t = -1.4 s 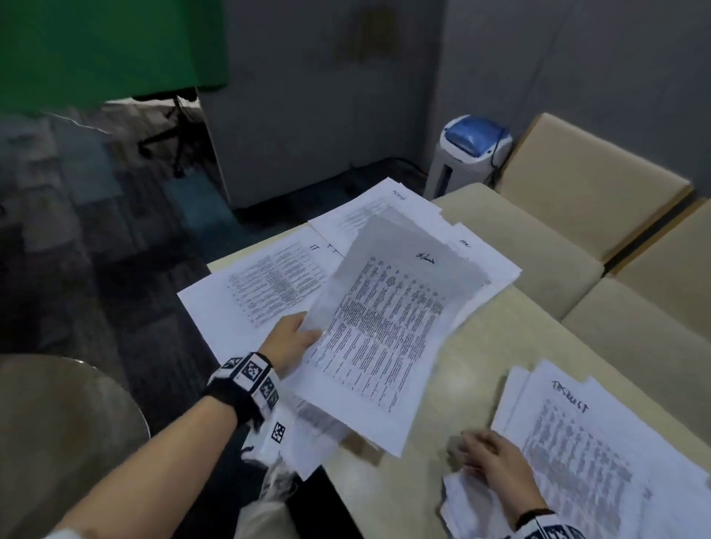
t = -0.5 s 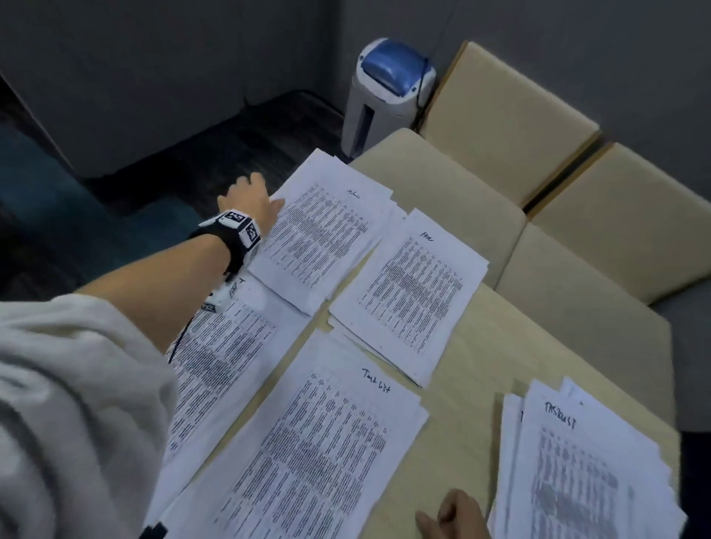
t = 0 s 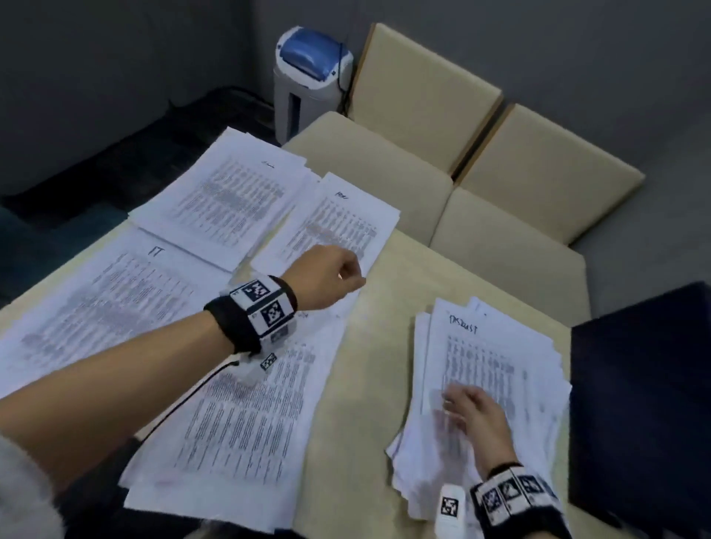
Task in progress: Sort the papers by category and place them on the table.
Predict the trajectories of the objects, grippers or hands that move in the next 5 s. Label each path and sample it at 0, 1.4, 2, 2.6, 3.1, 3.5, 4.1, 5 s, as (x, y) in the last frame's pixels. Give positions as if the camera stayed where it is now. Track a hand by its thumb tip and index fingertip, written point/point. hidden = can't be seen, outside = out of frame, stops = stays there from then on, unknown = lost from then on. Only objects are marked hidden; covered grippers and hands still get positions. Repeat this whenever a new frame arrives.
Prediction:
papers labeled TASKLIST: (478, 395) (495, 446) (491, 448) (489, 476) (488, 466) (489, 459) (487, 458) (483, 453)
left hand: (363, 277)/(354, 283) (442, 407)/(431, 405) (441, 401)/(421, 381) (443, 416)/(464, 413) (421, 381)/(414, 376) (421, 383)/(438, 388) (432, 386)/(429, 394) (437, 400)/(465, 397)
right hand: (451, 391)/(450, 395) (555, 473)/(553, 466) (543, 471)/(544, 465) (538, 457)/(542, 440) (552, 451)/(548, 443) (535, 444)/(539, 440) (546, 450)/(546, 439) (532, 438)/(536, 426)

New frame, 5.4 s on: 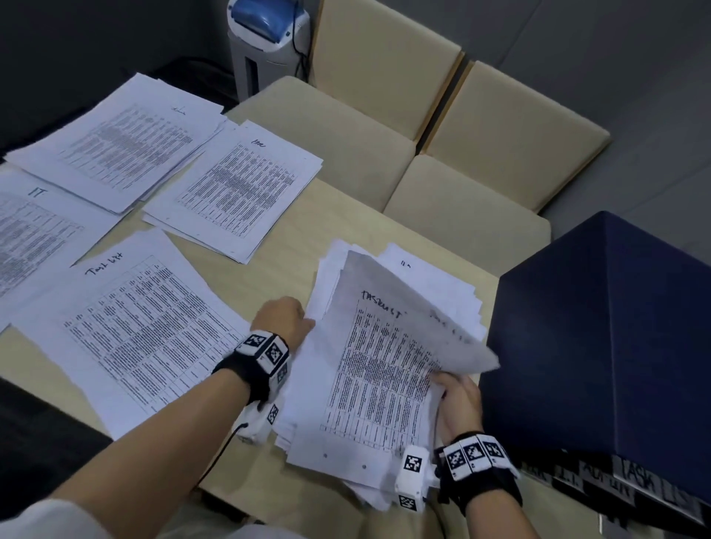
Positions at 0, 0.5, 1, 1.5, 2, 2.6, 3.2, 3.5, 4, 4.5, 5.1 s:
papers labeled TASKLIST: (380, 376) (378, 387) (375, 392) (408, 314) (406, 260) (136, 357) (147, 363) (107, 343) (91, 337) stops
papers labeled ADMIN in blue: hidden hidden (337, 361) (337, 361) (337, 361) (337, 361) (337, 361) (337, 361) (337, 361) (376, 359) (402, 375)
left hand: (309, 318)/(299, 324) (299, 298)/(294, 301) (315, 327)/(335, 329) (368, 276)/(365, 260) (342, 271)/(340, 274) (42, 381)/(43, 381) (67, 352)/(79, 338) (45, 295)/(46, 278) (193, 284)/(188, 262) (321, 319)/(311, 314) (304, 320)/(302, 318)
right hand: (430, 380)/(432, 368) (443, 382)/(451, 381) (430, 371)/(427, 359) (454, 312)/(464, 300) (430, 295)/(434, 287) (261, 318)/(262, 322) (168, 387)/(195, 413) (257, 375)/(254, 387) (380, 406)/(379, 407) (408, 363)/(426, 365) (458, 382)/(449, 374)

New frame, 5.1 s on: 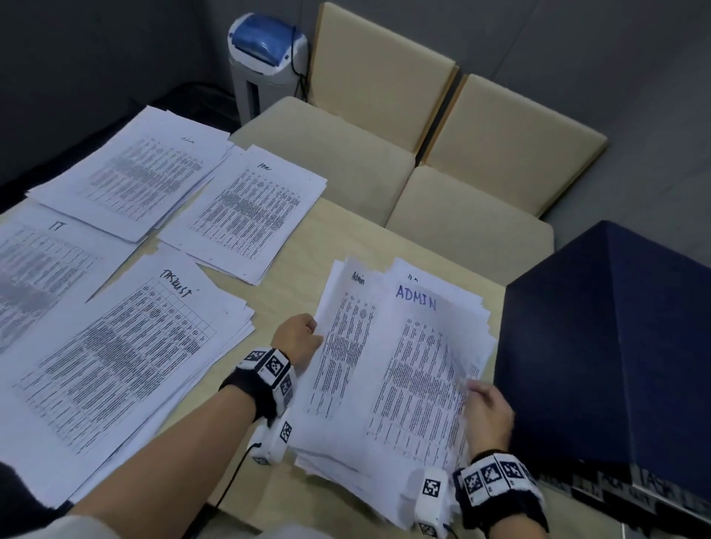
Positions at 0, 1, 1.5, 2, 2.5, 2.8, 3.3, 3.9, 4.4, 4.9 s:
papers labeled ADMIN in blue: (417, 391) (404, 413) (408, 421) (397, 421) (401, 427) (404, 388) (382, 331) hidden hidden (132, 177)
left hand: (317, 339)/(315, 337) (355, 369)/(362, 362) (333, 357)/(341, 356) (332, 330)/(330, 341) (336, 357)/(320, 351) (327, 340)/(334, 331) (320, 332)/(310, 315) unknown
right hand: (471, 394)/(462, 388) (445, 410)/(451, 400) (449, 413)/(450, 399) (447, 407)/(447, 392) (459, 392)/(454, 390) (451, 381)/(451, 366) (427, 327)/(427, 311) unknown

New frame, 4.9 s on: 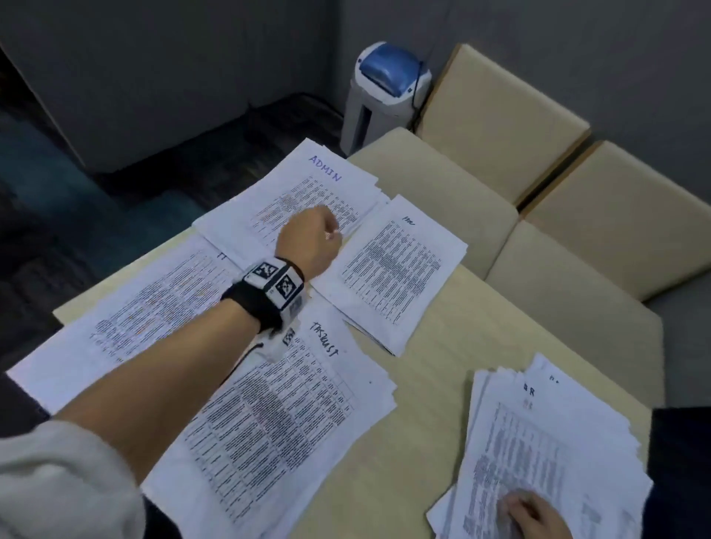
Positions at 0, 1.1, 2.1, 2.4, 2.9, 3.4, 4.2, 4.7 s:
papers with faint HR label: (520, 472) (535, 520) (550, 536) (550, 538) outside outside outside outside

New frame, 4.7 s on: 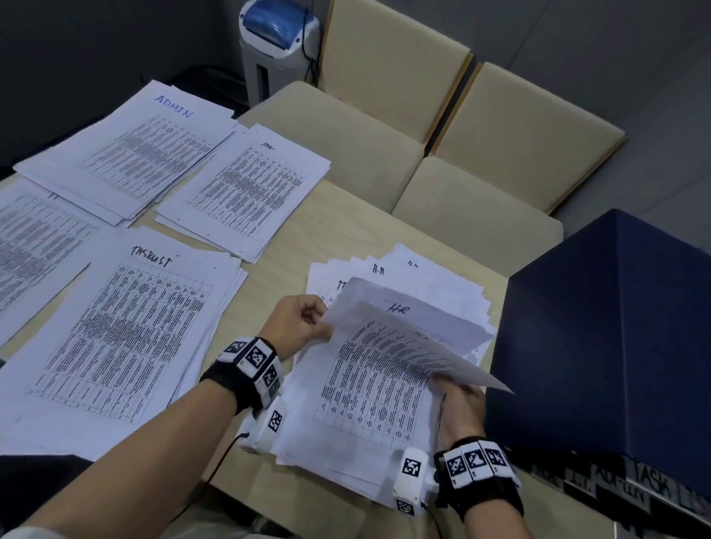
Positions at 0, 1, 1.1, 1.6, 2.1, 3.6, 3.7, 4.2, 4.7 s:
papers with faint HR label: (378, 383) (379, 402) (375, 410) (361, 420) (366, 418) (431, 241) (416, 264) (351, 183) (257, 191)
left hand: (331, 337)/(323, 326) (319, 296)/(330, 294) (338, 277)/(343, 273) (375, 264)/(365, 261) (381, 265)/(377, 260) (362, 229)/(356, 218) (355, 250)/(343, 241) (257, 224)/(248, 217) (189, 192)/(175, 190)
right hand: (427, 381)/(434, 372) (441, 384)/(449, 363) (448, 392)/(448, 379) (419, 394)/(423, 387) (417, 394)/(420, 384) (490, 257)/(505, 260) (436, 285)/(449, 308) (391, 251)/(402, 247) (387, 358)/(409, 362)

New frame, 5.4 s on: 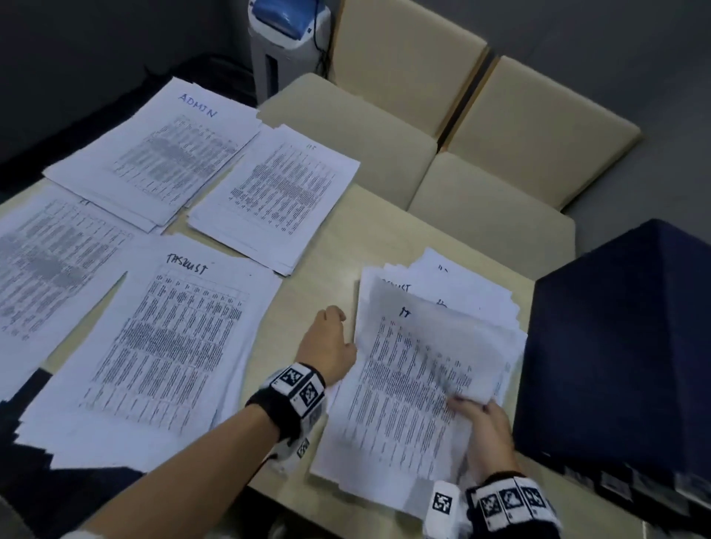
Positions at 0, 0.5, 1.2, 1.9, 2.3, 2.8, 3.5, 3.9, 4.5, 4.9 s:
papers labeled IT: (409, 398) (423, 438) (418, 414) (401, 343) (271, 319) outside (21, 284) stops
sheet labeled HR in black: (444, 306) (444, 306) (444, 306) (444, 306) (444, 306) (444, 306) (444, 306) (444, 306) (409, 356) (433, 408)
left hand: (350, 342)/(343, 320) (384, 362)/(370, 350) (367, 327)/(359, 342) (375, 334)/(364, 327) (200, 308)/(201, 307) outside (1, 181)/outside (237, 217)/(223, 225) (377, 333)/(363, 325) (374, 344)/(354, 332)
right hand: (450, 405)/(451, 395) (479, 447)/(475, 431) (476, 414)/(473, 403) (449, 344)/(474, 329) (350, 327)/(351, 321) (303, 372)/(305, 370) (365, 359)/(367, 356) (442, 379)/(446, 377) (450, 366)/(462, 373) (486, 422)/(484, 417)

